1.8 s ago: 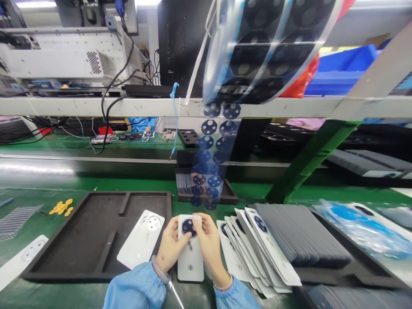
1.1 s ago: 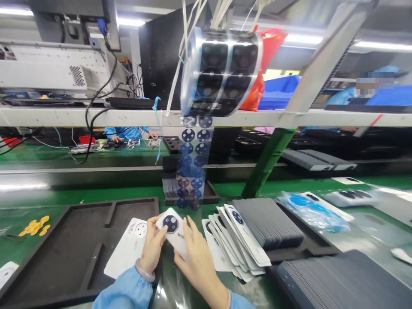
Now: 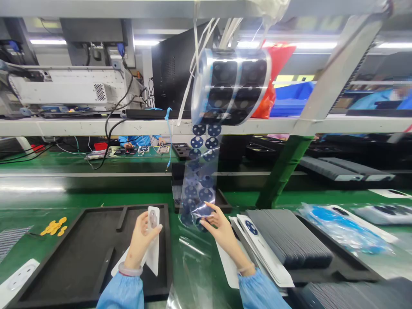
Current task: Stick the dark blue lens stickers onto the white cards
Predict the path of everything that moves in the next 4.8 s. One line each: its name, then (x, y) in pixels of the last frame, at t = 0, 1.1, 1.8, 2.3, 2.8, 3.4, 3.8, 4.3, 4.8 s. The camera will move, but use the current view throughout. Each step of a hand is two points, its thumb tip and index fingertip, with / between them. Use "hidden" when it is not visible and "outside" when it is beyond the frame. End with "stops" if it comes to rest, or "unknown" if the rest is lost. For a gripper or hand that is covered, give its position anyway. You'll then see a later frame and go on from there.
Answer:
white phone-back card: (153, 240) (167, 260) (166, 250) (178, 256) (183, 258) stops
dark blue lens sticker: hidden (214, 243) (190, 249) (186, 233) (180, 237) stops
left hand: (159, 224)/(151, 212) (172, 235)/(189, 238) (166, 225)/(179, 225) (182, 234)/(166, 224) (170, 235)/(170, 224) (170, 236)/(171, 224) (170, 237)/(171, 224) (174, 235)/(172, 225) (178, 237)/(173, 224)
right hand: (202, 220)/(205, 204) (212, 240)/(213, 229) (198, 254)/(189, 257) (190, 229)/(192, 229) (184, 235)/(186, 239) (185, 235)/(187, 240) (184, 235)/(185, 239) (184, 236)/(185, 239) (185, 233)/(192, 223)

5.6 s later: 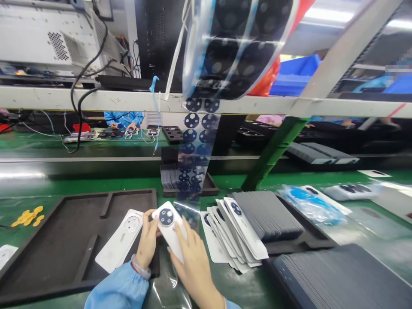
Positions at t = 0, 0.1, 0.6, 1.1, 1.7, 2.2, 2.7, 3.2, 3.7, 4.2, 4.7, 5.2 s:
white phone-back card: (174, 232) (193, 224) hidden hidden hidden hidden hidden hidden hidden hidden hidden hidden
white phone-back card: (121, 240) (121, 240) (121, 240) (121, 240) (121, 240) (121, 240) (122, 238) (137, 239) (179, 247) stops
dark blue lens sticker: (166, 217) (188, 208) hidden hidden hidden hidden hidden hidden hidden hidden hidden hidden
dark blue lens sticker: hidden hidden hidden hidden (187, 231) (180, 235) (182, 233) (177, 222) (177, 226) stops
clear strip of lens stickers: (194, 156) (194, 156) (194, 156) (187, 168) (188, 168) (186, 168) (184, 168) (187, 156) stops
left hand: (157, 215)/(155, 212) (153, 213)/(155, 210) (166, 223)/(164, 213) (172, 232)/(171, 219) (176, 231)/(172, 213) (173, 228)/(170, 215) (141, 229)/(126, 219) (149, 215)/(135, 209) (172, 224)/(172, 218) (173, 226)/(174, 218) stops
right hand: (174, 248)/(174, 224) (194, 237)/(196, 217) (200, 236)/(205, 220) (188, 225)/(194, 211) (191, 234)/(188, 224) (190, 240)/(181, 236) (182, 228)/(180, 214) (180, 218)/(182, 218) (178, 221)/(182, 224) stops

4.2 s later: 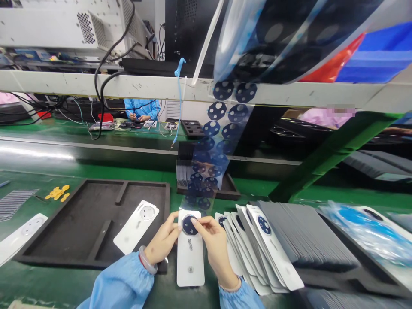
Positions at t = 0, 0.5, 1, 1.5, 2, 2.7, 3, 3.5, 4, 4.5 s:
white phone-back card: (190, 248) (190, 248) (189, 248) (189, 249) (190, 249) (188, 252) (187, 248) (264, 239) hidden hidden
dark blue lens sticker: (190, 225) (190, 226) (190, 226) (190, 226) (190, 226) (189, 229) (185, 223) (252, 214) hidden hidden
clear strip of lens stickers: (216, 148) (216, 148) (216, 148) (216, 148) (216, 148) (216, 148) (216, 148) (216, 148) (216, 148) (207, 163)
left hand: (184, 225)/(186, 216) (185, 225)/(187, 216) (185, 225)/(187, 217) (185, 226)/(187, 217) (189, 229)/(188, 218) (194, 234)/(182, 224) (185, 223)/(177, 219) (160, 208)/(150, 199) (153, 217)/(137, 207) (149, 197)/(165, 204)
right hand: (193, 220)/(196, 225) (194, 220)/(197, 224) (193, 220)/(196, 225) (192, 221)/(196, 225) (193, 221)/(196, 225) (195, 219)/(193, 218) (193, 226)/(197, 208) (251, 240)/(250, 218) (216, 224)/(218, 211) (201, 214)/(206, 202)

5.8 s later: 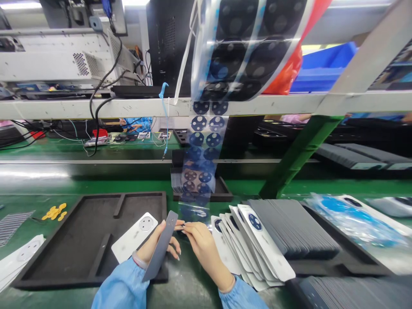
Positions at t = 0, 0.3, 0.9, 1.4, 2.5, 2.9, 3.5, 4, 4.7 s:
white phone-back card: (161, 246) (159, 241) (175, 240) (190, 249) (189, 249) (186, 250) (177, 249) (249, 233) hidden
white phone-back card: (135, 238) (135, 238) (135, 238) (135, 238) (135, 238) (135, 238) (135, 238) (131, 239) (141, 232)
dark blue lens sticker: (182, 229) (181, 238) (186, 228) (186, 227) (186, 227) (184, 229) (175, 226) (244, 219) hidden
left hand: (166, 219)/(183, 222) (162, 212)/(177, 216) (177, 223)/(171, 215) (187, 234)/(181, 223) (186, 233)/(180, 221) (187, 232)/(181, 224) (171, 220)/(173, 221) (156, 219)/(154, 212) (149, 222)/(138, 218)
right hand: (189, 230)/(182, 231) (182, 238)/(183, 244) (192, 226)/(195, 226) (192, 224)/(194, 228) (191, 225)/(193, 229) (186, 227)/(201, 217) (179, 238)/(187, 213) (241, 238)/(241, 219) (198, 243)/(202, 218)

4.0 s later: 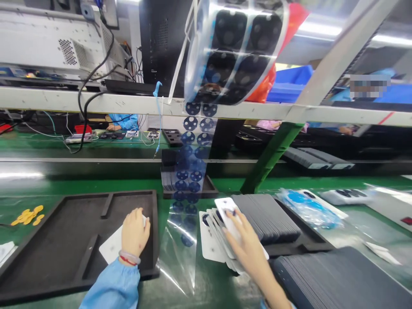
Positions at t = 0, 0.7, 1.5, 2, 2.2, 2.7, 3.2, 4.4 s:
white phone-back card: (121, 239) (130, 233) (166, 256) (167, 247) (168, 236) (172, 239) stops
dark blue lens sticker: hidden hidden (192, 235) (188, 250) (199, 238) (171, 222) stops
clear strip of lens stickers: (192, 167) (192, 167) (191, 165) (189, 158) stops
left hand: (147, 218)/(144, 211) (140, 222)/(128, 218) (173, 228)/(177, 231) (170, 220)/(171, 223) (164, 217)/(162, 211) (164, 220)/(169, 219) (167, 221)/(172, 218) (173, 224)/(171, 221)
right hand: (227, 229)/(227, 213) (188, 238)/(192, 214) (192, 236)/(186, 227) (199, 254)/(188, 255) (202, 236)/(203, 235) (173, 219)/(176, 221) (175, 219)/(178, 220) (176, 219)/(196, 201)

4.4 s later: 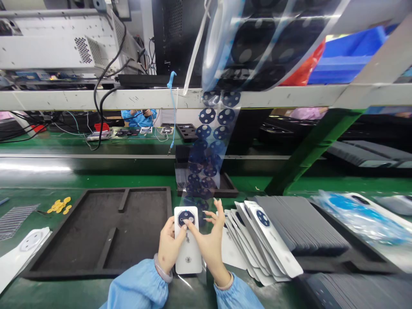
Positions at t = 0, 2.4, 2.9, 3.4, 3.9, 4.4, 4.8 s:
bunch of white cards: (21, 255) (16, 270) (66, 246) (113, 224) (140, 226) stops
white phone-back card: hidden hidden hidden (107, 210) (129, 210) (183, 216) (178, 219)
left hand: (188, 224)/(185, 220) (27, 256)/(14, 258) unknown

